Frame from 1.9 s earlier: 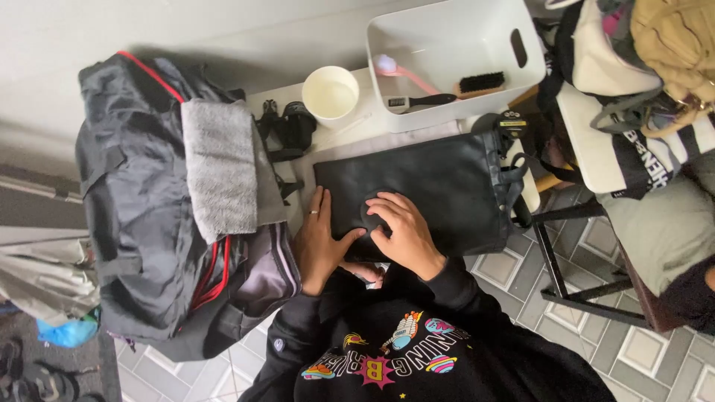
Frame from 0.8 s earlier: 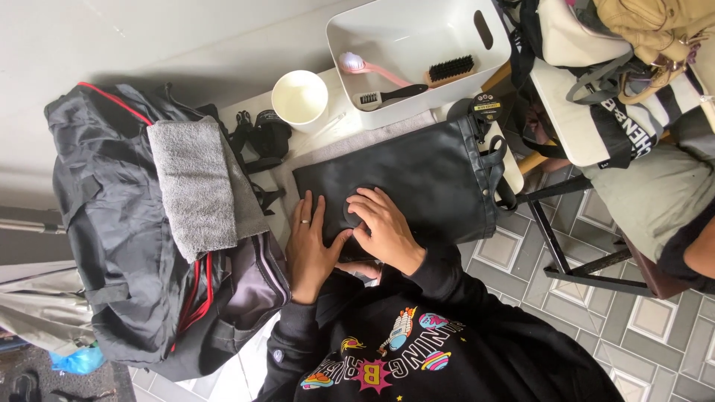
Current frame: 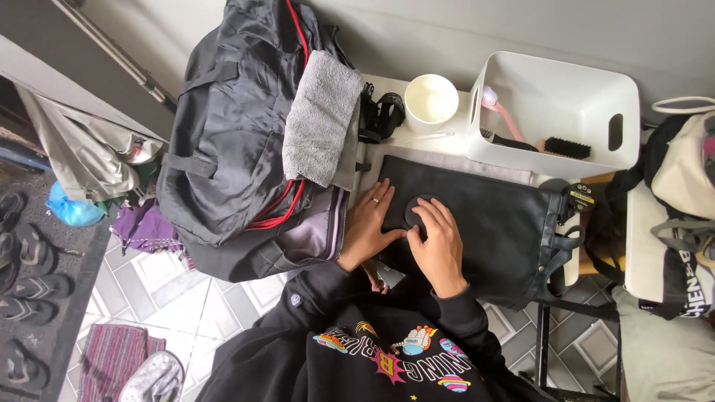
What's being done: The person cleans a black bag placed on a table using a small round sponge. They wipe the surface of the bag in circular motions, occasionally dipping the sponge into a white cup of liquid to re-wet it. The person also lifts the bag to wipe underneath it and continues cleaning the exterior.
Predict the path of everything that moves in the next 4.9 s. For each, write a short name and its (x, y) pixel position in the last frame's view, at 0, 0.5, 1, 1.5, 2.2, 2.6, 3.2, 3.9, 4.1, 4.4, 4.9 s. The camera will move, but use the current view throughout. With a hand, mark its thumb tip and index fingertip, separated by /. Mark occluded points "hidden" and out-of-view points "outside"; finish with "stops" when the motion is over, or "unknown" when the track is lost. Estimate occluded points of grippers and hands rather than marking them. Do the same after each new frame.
round dark gray sponge: (419, 213) (419, 212) (420, 211) (417, 201) (416, 208) (410, 198) (411, 199) (406, 197) (409, 201) (408, 201) (410, 195)
left hand: (404, 235)/(393, 187) (404, 235)/(393, 189) (405, 235)/(393, 189) (405, 235)/(393, 189) (402, 234)/(393, 187) (400, 234)/(393, 188) (399, 233)/(393, 188) (398, 232)/(391, 186) (399, 232)/(389, 183) (399, 234)/(388, 181) (402, 230)/(385, 165)
right hand: (418, 229)/(415, 210) (417, 227)/(415, 209) (416, 226)/(414, 207) (411, 216)/(408, 199) (408, 226)/(405, 208) (404, 212)/(402, 195) (404, 216)/(401, 199) (399, 208)/(397, 191) (400, 218)/(398, 201) (394, 209)/(397, 194) (396, 207)/(394, 192)

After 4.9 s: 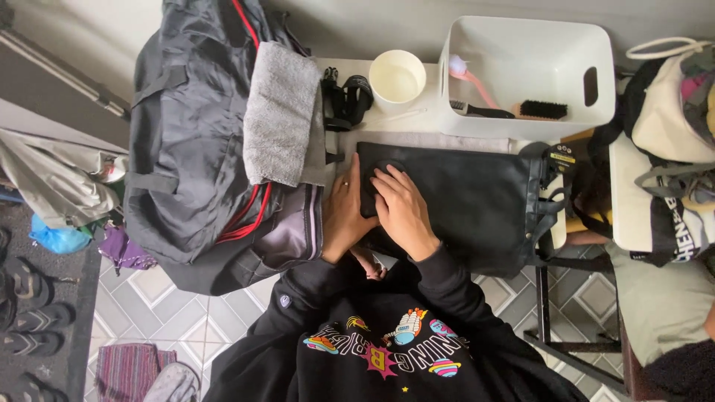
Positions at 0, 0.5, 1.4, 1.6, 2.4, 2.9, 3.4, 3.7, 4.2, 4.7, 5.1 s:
round dark gray sponge: (387, 179) (386, 163) (385, 178) (386, 207) (470, 168) (408, 191) (476, 178) (398, 181) (505, 190) (448, 201) (503, 186)
left hand: (383, 216)/(355, 152) (385, 217)/(352, 154) (384, 215)/(356, 157) (380, 218)/(356, 158) (399, 217)/(358, 163) (396, 217)/(362, 165) (399, 216)/(377, 174) (390, 210)/(376, 172) (402, 215)/(377, 171) stops
right hand: (375, 193)/(371, 178) (373, 178)/(370, 165) (376, 190)/(370, 181) (383, 217)/(374, 212) (460, 179)/(463, 160) (404, 207)/(396, 190) (462, 182)/(467, 165) (386, 195)/(383, 178) (485, 187)/(499, 184) (432, 207)/(433, 193) (482, 182)/(493, 171)

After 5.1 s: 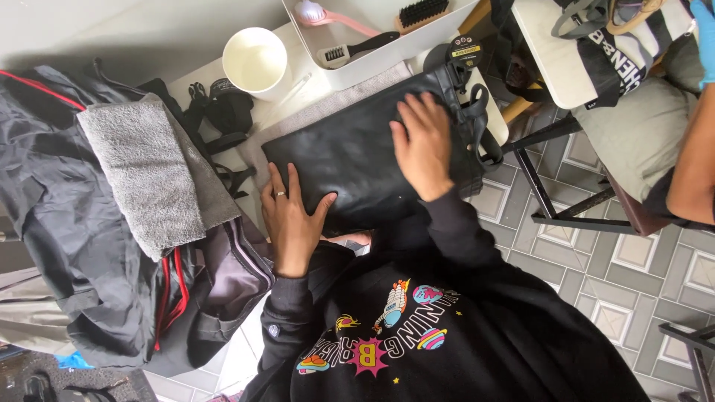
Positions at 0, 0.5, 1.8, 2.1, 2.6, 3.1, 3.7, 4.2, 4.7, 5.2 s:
black leather bag: (371, 153) (371, 153) (371, 153) (371, 153) (371, 153) (371, 153) (371, 153) (375, 154) (410, 178) (445, 228)
round dark gray sponge: (416, 114) (367, 180) (340, 200) (339, 211) (433, 184) (458, 233) (447, 234) (445, 233) (454, 242) hidden
left hand: (335, 195)/(291, 168) (334, 195)/(289, 167) (349, 230)/(296, 189) (334, 219)/(322, 200) (325, 218)/(303, 200) (319, 198)/(286, 177) (385, 141)/(374, 109) (397, 99)/(390, 90) (418, 146)/(412, 138) (276, 272)/(276, 257)
right hand: (394, 121)/(399, 104) (356, 199)/(344, 182) (349, 200)/(334, 182) (338, 210)/(335, 181) (438, 179)/(445, 164) (462, 201)/(456, 211) (442, 206)/(448, 213) (438, 205)/(443, 216) (448, 211)/(449, 211) (579, 200)/(616, 198)

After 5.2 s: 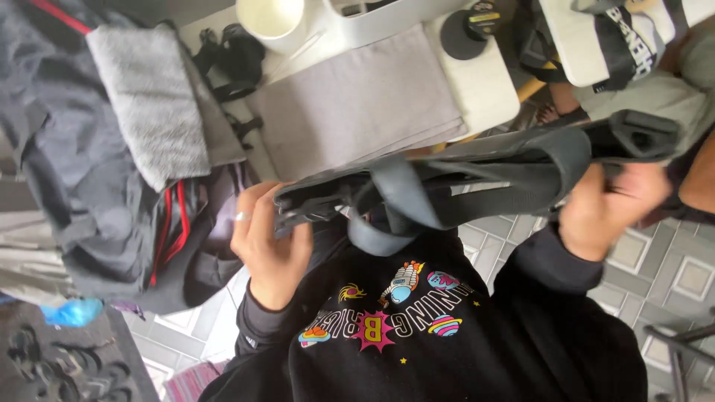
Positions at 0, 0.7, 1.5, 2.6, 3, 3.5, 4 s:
black leather bag: (458, 184) (451, 150) (374, 122) stops
round dark gray sponge: hidden hidden (491, 142) (447, 136) (427, 145) (454, 127) (443, 121)
left hand: (289, 206)/(291, 189) (398, 166)/(379, 144) (291, 132)/(254, 120) (293, 129)/(286, 117) (349, 133)/(302, 111) (331, 120)/(294, 98) (363, 142)/(310, 107)
right hand: (594, 161)/(633, 158) (425, 141)/(433, 133) (484, 100)/(481, 100) (443, 96)/(450, 95) (410, 113)/(415, 108) (451, 86)/(464, 73) (450, 80)/(459, 82)

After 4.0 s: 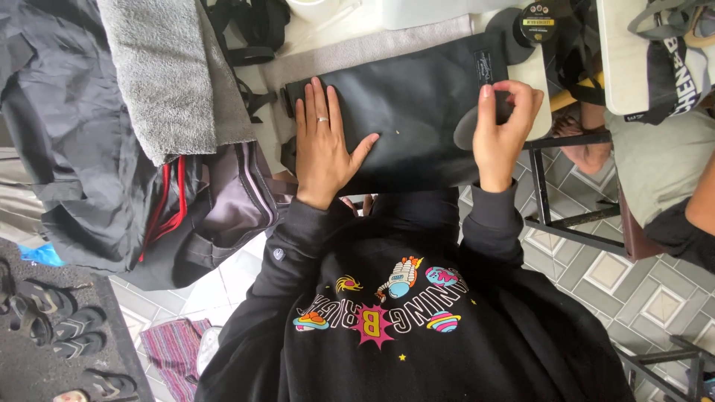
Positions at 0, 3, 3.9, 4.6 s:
round dark gray sponge: (471, 130) hidden (411, 96) (433, 96)
left hand: (381, 136)/(330, 88) (346, 159)/(314, 122) (352, 168)/(313, 114) (352, 168)/(313, 114)

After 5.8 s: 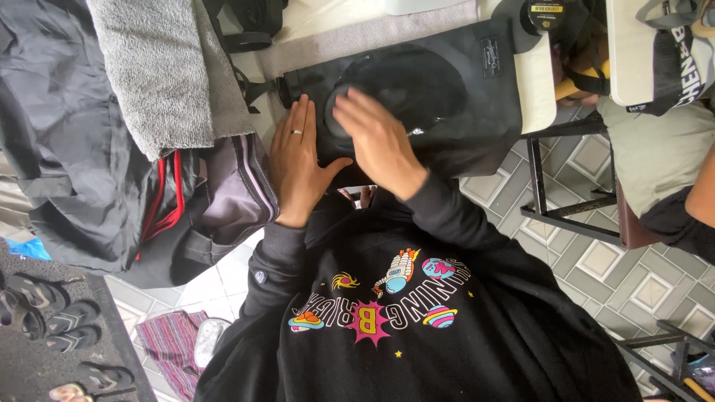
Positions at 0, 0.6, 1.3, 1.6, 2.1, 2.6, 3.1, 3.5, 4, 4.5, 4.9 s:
round dark gray sponge: (347, 111) (406, 77) (414, 91) (355, 129) (392, 85) (428, 107) (424, 123) (389, 114) (439, 101) (441, 105) (431, 102)
left hand: (348, 160)/(311, 103) (352, 161)/(311, 103) (347, 163)/(311, 102) (345, 161)/(310, 102) (350, 160)/(310, 101) (348, 161)/(311, 101) (349, 160)/(310, 103) (348, 160)/(310, 103) (350, 160)/(312, 104) (371, 150)/(333, 100) (348, 159)/(297, 109)
right hand: (355, 123)/(340, 111) (416, 90)/(400, 70) (423, 107)/(404, 87) (371, 140)/(347, 131) (406, 104)/(384, 83) (438, 123)/(418, 104) (438, 136)/(415, 121) (407, 125)/(379, 113) (456, 119)/(434, 96) (431, 116)/(433, 100) (407, 123)/(430, 96)

